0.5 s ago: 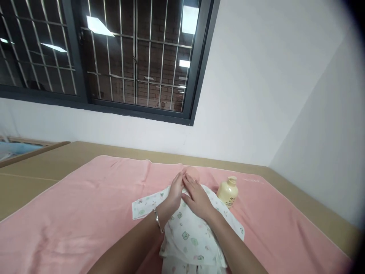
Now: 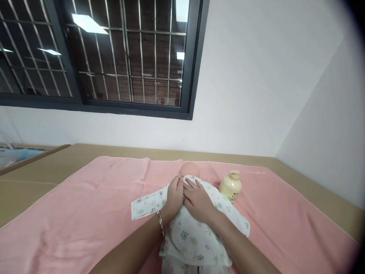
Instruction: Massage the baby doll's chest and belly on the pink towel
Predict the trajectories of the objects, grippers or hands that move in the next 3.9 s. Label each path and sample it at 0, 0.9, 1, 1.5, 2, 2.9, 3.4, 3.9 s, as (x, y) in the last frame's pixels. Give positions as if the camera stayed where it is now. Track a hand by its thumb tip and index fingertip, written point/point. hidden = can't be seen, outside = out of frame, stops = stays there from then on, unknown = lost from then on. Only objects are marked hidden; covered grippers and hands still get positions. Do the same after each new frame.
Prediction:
left hand: (183, 178)/(187, 181) (186, 183)/(191, 180) (186, 183)/(190, 179) (187, 186)/(186, 180) (187, 187)/(191, 183) (188, 187)/(190, 188) (190, 187)/(193, 185) (188, 187)/(190, 182)
right hand: (184, 196)/(177, 183) (192, 192)/(197, 181) (190, 195)/(191, 182) (193, 190)/(200, 181) (194, 189)/(193, 180) (195, 189)/(195, 182) (196, 189)/(193, 181) (196, 188)/(196, 179)

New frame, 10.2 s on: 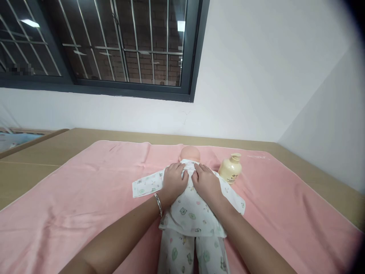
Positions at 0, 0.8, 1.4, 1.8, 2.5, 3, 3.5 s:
right hand: (197, 171)/(194, 164) (197, 173)/(195, 172) (196, 173)/(196, 164) (197, 173)/(193, 162) (191, 173)/(188, 164) stops

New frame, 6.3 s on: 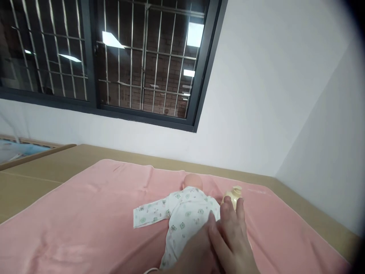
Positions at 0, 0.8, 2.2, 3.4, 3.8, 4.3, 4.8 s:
right hand: (198, 255)/(208, 227) (197, 203)/(197, 192) (199, 199)/(201, 192) (201, 201)/(198, 190) (202, 201)/(199, 191) (204, 201)/(199, 194) (202, 200)/(200, 191)

